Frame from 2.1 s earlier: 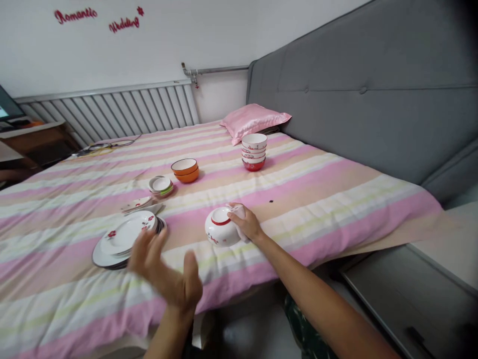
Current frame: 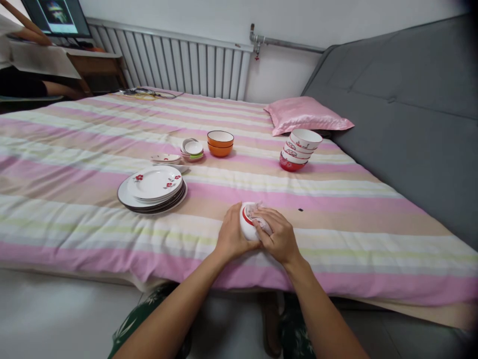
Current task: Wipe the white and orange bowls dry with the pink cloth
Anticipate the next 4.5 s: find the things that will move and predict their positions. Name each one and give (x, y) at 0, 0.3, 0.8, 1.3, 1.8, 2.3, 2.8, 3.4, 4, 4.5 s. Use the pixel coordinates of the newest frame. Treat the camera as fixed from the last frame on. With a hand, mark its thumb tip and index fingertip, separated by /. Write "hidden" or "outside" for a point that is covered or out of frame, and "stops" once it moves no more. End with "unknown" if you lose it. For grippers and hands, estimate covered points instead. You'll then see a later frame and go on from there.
pink cloth: (258, 215) (256, 217) (268, 207) (259, 210) (258, 216) (265, 221) (269, 217) stops
left hand: (260, 241)/(245, 204) (257, 238)/(244, 204) (263, 246)/(243, 205) (262, 246)/(245, 205) (257, 238)/(243, 205) (253, 245)/(243, 204) (255, 248)/(245, 203) (255, 246)/(242, 204) (254, 251)/(240, 202) (252, 246)/(243, 203)
right hand: (257, 222)/(249, 213) (252, 220)/(245, 209) (271, 197)/(264, 190) (253, 210)/(249, 201) (253, 221)/(261, 205) (262, 220)/(269, 206) (269, 203)/(258, 199) (272, 210)/(267, 202) stops

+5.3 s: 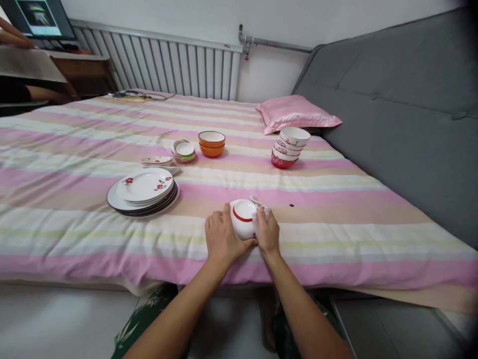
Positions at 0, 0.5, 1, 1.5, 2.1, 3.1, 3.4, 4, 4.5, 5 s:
pink cloth: (260, 210) (260, 211) (260, 210) (255, 211) (259, 208) (267, 206) (272, 214) (270, 215) (248, 213) (263, 203)
left hand: (253, 239)/(227, 205) (241, 240)/(230, 204) (246, 240)/(228, 208) (247, 237)/(232, 209) (243, 229)/(228, 207) (246, 208)/(247, 205) (257, 218)/(256, 213) (256, 237)/(254, 238) (250, 238)/(248, 239) (241, 241)/(246, 235)
right hand: (262, 207)/(259, 198) (262, 207)/(259, 199) (261, 207)/(259, 198) (243, 216)/(255, 198) (249, 210)/(259, 196) (260, 206)/(264, 198) (268, 205)/(264, 195) (277, 206)/(269, 198) (241, 228)/(240, 204) (265, 199)/(258, 190)

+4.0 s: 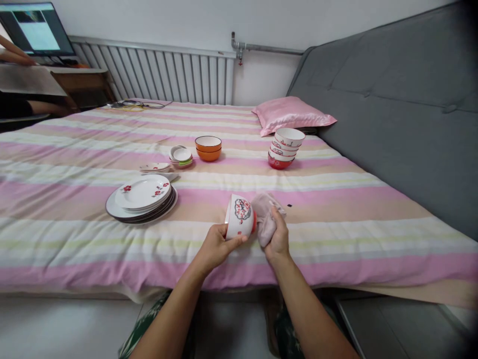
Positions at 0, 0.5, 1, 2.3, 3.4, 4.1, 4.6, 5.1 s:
white bowl with red base: (240, 216) (236, 220) (243, 217) (236, 218) (234, 226) (239, 221) (233, 225) (229, 224)
pink cloth: (266, 216) (242, 216) (258, 205) (240, 212) (248, 218) (252, 220) stops
left hand: (251, 240)/(250, 240) (246, 240)/(243, 242) (238, 244)/(243, 238) (237, 238)/(239, 226) (233, 218)/(229, 229) (214, 203)/(220, 227) (207, 203)/(212, 227) (202, 203)/(209, 224)
right hand: (272, 208)/(264, 200) (236, 231)/(234, 207) (259, 202)/(253, 193) (241, 210)/(236, 193) (246, 210)/(240, 199) unknown

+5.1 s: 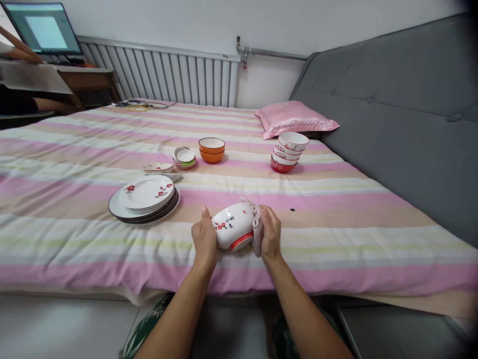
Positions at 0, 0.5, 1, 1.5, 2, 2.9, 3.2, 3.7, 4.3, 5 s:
white bowl with red base: (234, 226) (232, 223) (236, 228) (236, 232) (240, 231) (239, 218) (240, 221) (245, 223) (242, 222) (245, 219)
pink cloth: (257, 225) (259, 219) (261, 214) (237, 221) (254, 217) (259, 228) (260, 230) (258, 233) stops
left hand: (207, 205)/(213, 226) (206, 205)/(212, 223) (211, 205)/(214, 230) (218, 208)/(218, 234) (219, 205)/(218, 230) (250, 230)/(222, 207) (253, 244)/(225, 203) (244, 243)/(244, 207) (243, 224)/(237, 218) (250, 244)/(228, 202)
right hand: (262, 210)/(255, 211) (264, 208)/(255, 202) (263, 208)/(250, 197) (239, 222)/(224, 209) (253, 206)/(250, 215) (268, 207)/(258, 222) (271, 214)/(258, 228) (268, 214)/(257, 227) (274, 210)/(260, 223) (273, 217)/(259, 231)

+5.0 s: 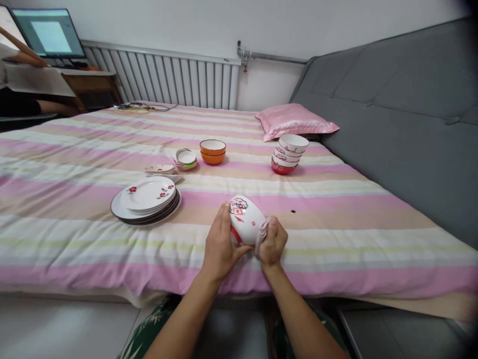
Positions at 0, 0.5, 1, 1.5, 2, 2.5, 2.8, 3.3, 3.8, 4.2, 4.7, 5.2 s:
white bowl with red base: (246, 220) (246, 219) (237, 219) (238, 219) (241, 218) (239, 218) (234, 219) (236, 216) (242, 215) (237, 216) (234, 218) (232, 217)
pink cloth: (261, 235) (259, 233) (260, 235) (257, 236) (256, 238) (255, 236) (253, 237) (254, 237) (255, 236) (252, 237) (252, 240) (248, 239)
left hand: (251, 245)/(230, 203) (245, 240)/(241, 205) (244, 227)/(232, 211) (247, 233)/(236, 212) (241, 240)/(225, 200) (243, 240)/(228, 201) (233, 221)/(231, 214) (243, 233)/(226, 203) (240, 237)/(231, 200) (237, 231)/(228, 202) (236, 224)/(223, 206) (232, 219)/(227, 210)
right hand: (275, 218)/(261, 233) (269, 211)/(260, 227) (263, 214)/(257, 225) (252, 235)/(248, 227) (250, 235)/(248, 227) (248, 229)/(245, 223) (245, 233)/(242, 225) (248, 231)/(245, 224) (250, 228)/(247, 219) (245, 232)/(241, 221) (252, 240)/(245, 221) (244, 233)/(240, 226)

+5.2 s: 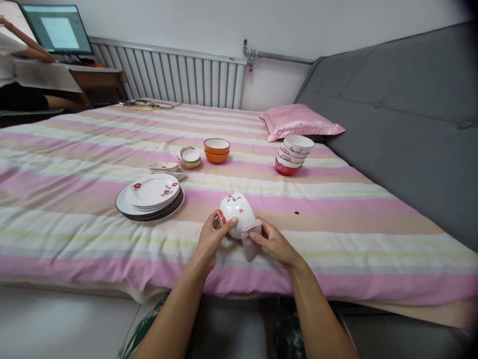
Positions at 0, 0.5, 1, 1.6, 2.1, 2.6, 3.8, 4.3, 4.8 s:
white bowl with red base: (237, 215) (238, 215) (238, 215) (243, 215) (245, 214) (231, 215) (244, 211) (249, 211) (246, 215)
left hand: (237, 217)/(231, 208) (240, 220)/(228, 205) (240, 219)/(230, 206) (245, 230)/(226, 201) (243, 238)/(233, 202) (231, 214)/(228, 210) (247, 231)/(229, 200) (249, 237)/(240, 204) (246, 234)/(235, 205)
right hand: (249, 232)/(244, 225) (249, 230)/(245, 225) (248, 245)/(243, 223) (250, 241)/(247, 227) (250, 242)/(248, 224) (244, 234)/(242, 220) (263, 220)/(258, 223) (272, 215)/(264, 224) (269, 212)/(260, 220)

